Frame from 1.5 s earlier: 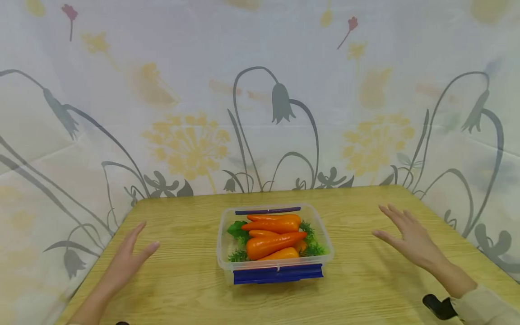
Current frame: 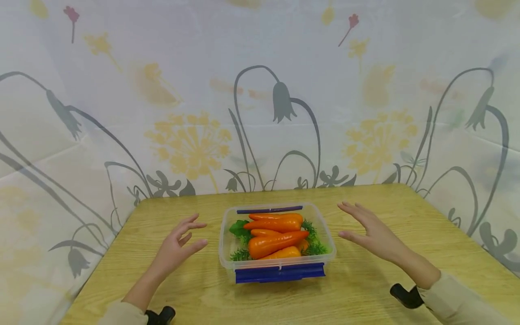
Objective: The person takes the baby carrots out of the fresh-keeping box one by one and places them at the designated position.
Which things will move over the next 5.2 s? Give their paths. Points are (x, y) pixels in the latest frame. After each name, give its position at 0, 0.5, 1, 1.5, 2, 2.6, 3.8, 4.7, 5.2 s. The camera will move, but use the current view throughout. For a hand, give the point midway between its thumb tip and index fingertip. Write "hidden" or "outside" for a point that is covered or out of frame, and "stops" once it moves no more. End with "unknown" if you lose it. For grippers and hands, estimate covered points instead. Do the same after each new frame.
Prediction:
orange toy carrot with green leaves: (277, 226) (277, 226) (277, 226) (277, 226) (277, 226) (276, 225) (279, 214) (309, 200) (324, 201)
left hand: (210, 232) (228, 239) (232, 244) stops
right hand: (339, 218) (329, 217) (317, 217) (304, 212) (290, 213) (282, 223) (288, 214) (315, 203) (330, 203)

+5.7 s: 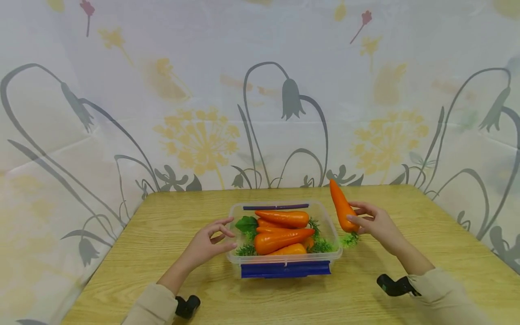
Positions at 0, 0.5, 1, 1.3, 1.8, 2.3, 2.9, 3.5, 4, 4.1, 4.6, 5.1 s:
orange toy carrot with green leaves: (342, 208) (345, 220) (343, 228) stops
right hand: (349, 210) (350, 220) (346, 227) (348, 227) (352, 217) (347, 205) (330, 200) (307, 204) (290, 216) (287, 220) (283, 234) (284, 235)

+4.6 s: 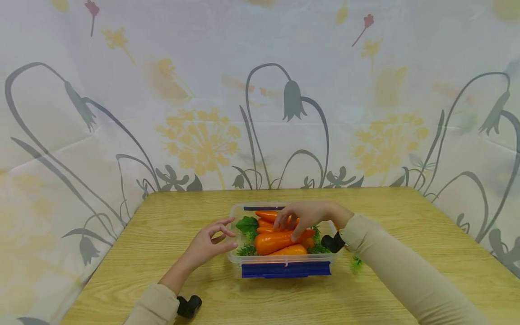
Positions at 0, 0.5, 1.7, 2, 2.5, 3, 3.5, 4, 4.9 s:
orange toy carrot with green leaves: (282, 239) (283, 239) (296, 228) (301, 220) (312, 212) (329, 214) (341, 214) (354, 217) (357, 227)
right hand: (284, 234) (285, 236) (300, 222) (305, 217) (315, 211) (330, 210) (344, 211) (359, 214) (360, 224)

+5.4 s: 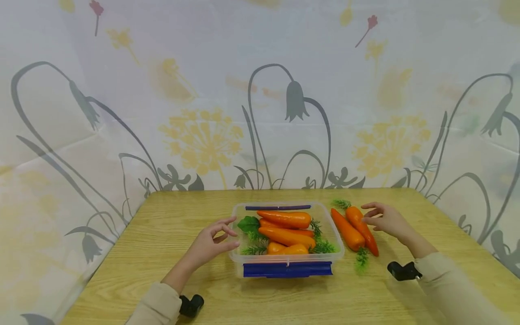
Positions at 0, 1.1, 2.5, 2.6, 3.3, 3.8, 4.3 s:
orange toy carrot with green leaves: (288, 218) (288, 218) (286, 223) (286, 223) (287, 220) (296, 210) (311, 202)
right hand: (361, 213) (319, 194) (292, 222) (291, 223) (292, 221) (302, 212) (313, 204)

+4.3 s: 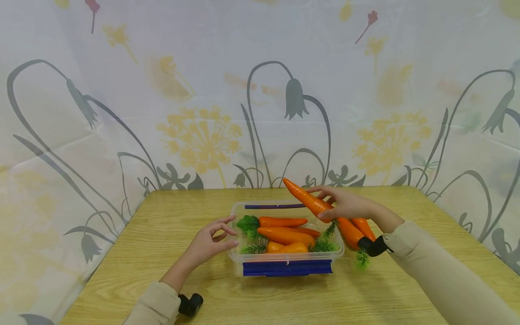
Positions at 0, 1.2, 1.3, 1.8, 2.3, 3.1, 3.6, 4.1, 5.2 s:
orange toy carrot with green leaves: (310, 200) (356, 198) (360, 199) (374, 211) (380, 225) (381, 230) stops
right hand: (313, 203) (358, 200) (362, 202) (375, 213) (380, 225) (381, 225) (376, 214) (363, 205) (326, 201)

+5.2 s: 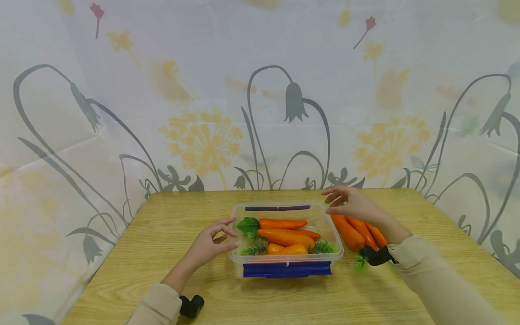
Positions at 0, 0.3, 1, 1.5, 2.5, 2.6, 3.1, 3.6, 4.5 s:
long orange toy carrot with green leaves: (288, 238) (288, 238) (288, 238) (287, 238) (282, 226) (283, 226) (284, 226) (291, 217) (329, 204)
right hand: (325, 203) (314, 204) (290, 217) (290, 235) (284, 222) (286, 223) (287, 225) (298, 217) (331, 206)

